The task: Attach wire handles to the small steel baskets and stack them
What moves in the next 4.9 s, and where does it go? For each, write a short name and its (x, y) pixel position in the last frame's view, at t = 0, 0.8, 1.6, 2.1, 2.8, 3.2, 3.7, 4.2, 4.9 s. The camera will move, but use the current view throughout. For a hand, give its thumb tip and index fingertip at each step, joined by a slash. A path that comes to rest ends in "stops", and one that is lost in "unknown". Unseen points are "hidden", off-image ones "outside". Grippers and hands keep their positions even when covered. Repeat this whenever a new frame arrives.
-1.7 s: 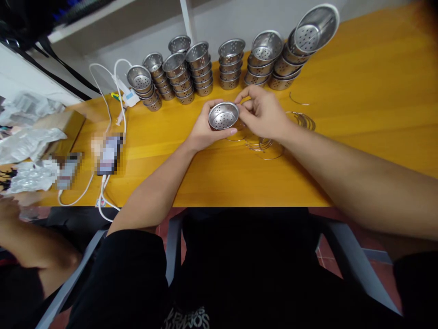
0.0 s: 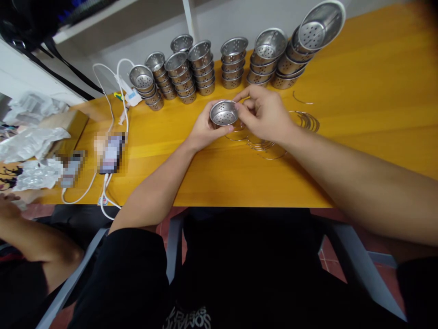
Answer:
small perforated steel basket: (224, 114) (227, 116) (231, 118) (225, 117) (228, 117) (226, 115) (224, 112) (224, 113) (240, 98)
thin curved wire handle: (236, 108) (236, 112) (237, 113) (236, 120) (234, 114) (232, 112) (230, 110) (226, 113) (242, 99)
left hand: (233, 129)/(229, 102) (234, 133)/(230, 106) (241, 136)/(232, 102) (236, 125)/(232, 110) (236, 127)/(230, 101) (234, 125)/(226, 100) (230, 121)/(224, 93) (229, 122)/(226, 95) (231, 120)/(221, 103)
right hand: (223, 106)/(233, 109) (222, 109)/(238, 112) (222, 109)/(234, 108) (226, 123)/(233, 117) (229, 109)/(231, 106) (228, 115)/(227, 103) (230, 117)/(228, 115) (226, 132)/(217, 126) (238, 109)/(241, 105)

